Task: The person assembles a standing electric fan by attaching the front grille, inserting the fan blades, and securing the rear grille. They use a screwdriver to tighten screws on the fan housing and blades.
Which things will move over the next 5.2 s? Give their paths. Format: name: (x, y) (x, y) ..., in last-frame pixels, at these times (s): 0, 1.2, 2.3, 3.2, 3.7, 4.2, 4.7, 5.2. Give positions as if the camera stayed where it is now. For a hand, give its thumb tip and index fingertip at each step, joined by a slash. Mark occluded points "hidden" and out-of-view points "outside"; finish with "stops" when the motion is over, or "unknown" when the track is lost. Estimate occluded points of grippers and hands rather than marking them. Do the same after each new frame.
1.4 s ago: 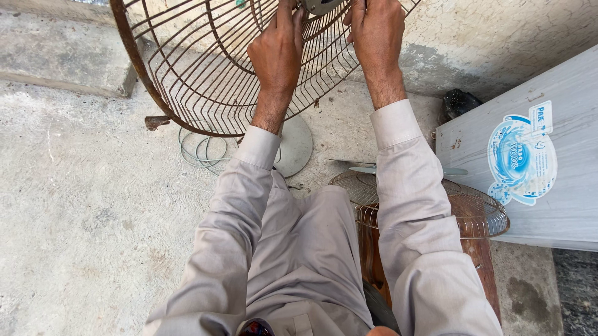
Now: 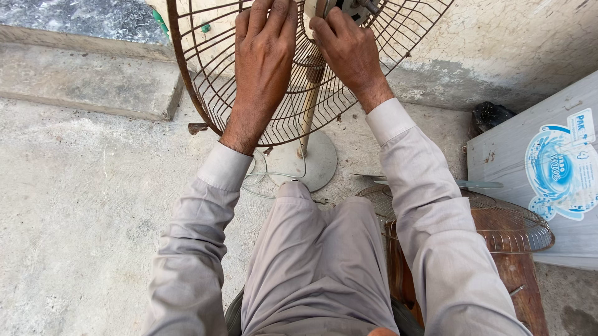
left hand: (277, 28)/outside (298, 30)/(292, 10) (293, 29)/(289, 7) (297, 42)/(291, 23) (263, 44)/(276, 23) (271, 44)/(277, 23) (280, 48)/(277, 22) (280, 48)/(276, 23)

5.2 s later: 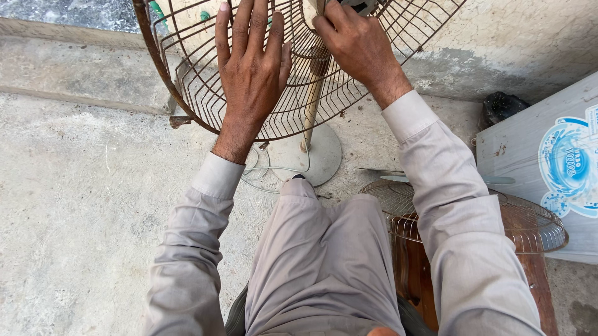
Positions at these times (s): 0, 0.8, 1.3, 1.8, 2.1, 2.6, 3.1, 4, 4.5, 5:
rusty rear fan grille: (295, 49) (294, 50) (295, 50) (294, 50) (293, 52) (293, 47) (292, 53) (291, 58) (256, 65) (345, 108)
left hand: (277, 44)/(272, 17) (278, 45)/(272, 21) (278, 47)/(273, 22) (276, 47)/(271, 22) (278, 46)/(271, 21) (280, 47)/(272, 22) (278, 55)/(270, 33) (281, 66)/(272, 47) (304, 80)/(313, 41) (436, 194)/(455, 161)
right hand: (318, 27)/(322, 17) (313, 24)/(324, 11) (309, 24)/(322, 15) (310, 25)/(321, 9) (320, 25)/(322, 21) (308, 23)/(328, 22) (318, 46)/(317, 39) (318, 39)/(313, 31) (338, 92)/(357, 59) (487, 217)/(517, 209)

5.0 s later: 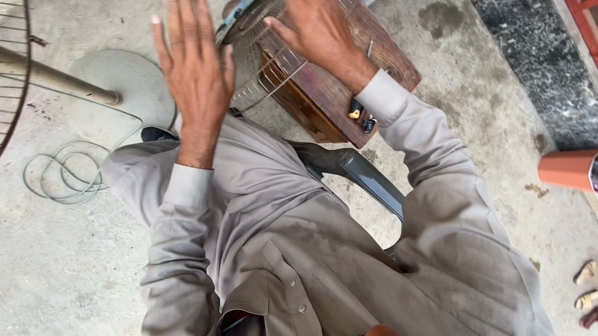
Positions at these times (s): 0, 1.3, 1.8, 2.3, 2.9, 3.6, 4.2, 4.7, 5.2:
rusty rear fan grille: (13, 65) (13, 65) (13, 65) outside outside outside outside outside outside
black and yellow screwdriver: (358, 105) (300, 33) outside outside outside outside outside outside outside
left hand: (229, 52)/(195, 4) (194, 66)/(146, 24) outside outside unknown
right hand: (288, 27)/outside (316, 58)/(322, 28) (21, 117)/outside outside outside outside outside outside outside

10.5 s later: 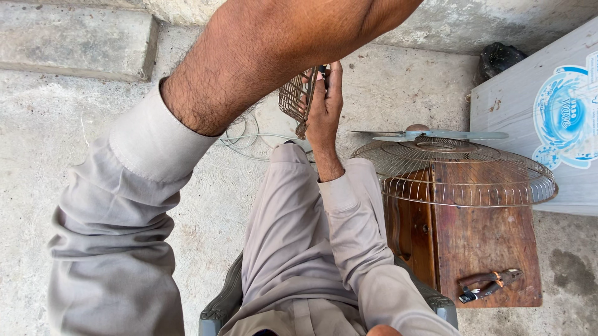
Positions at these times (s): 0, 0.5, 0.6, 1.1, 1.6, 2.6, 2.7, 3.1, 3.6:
rusty rear fan grille: hidden hidden hidden (296, 101) (296, 92) outside outside (344, 2) (349, 8)
black and yellow screwdriver: (323, 73) (322, 72) (322, 71) (311, 92) (311, 76) (314, 54) (312, 54) (319, 58) (314, 58)
right hand: (321, 77)/(331, 53) (321, 76)/(330, 53) (320, 75)/(331, 53) (322, 72)/(321, 56) (319, 64)/(307, 69) (314, 78)/(308, 71) (314, 77)/(307, 69) (314, 71)/(319, 43) (301, 76)/(319, 41)

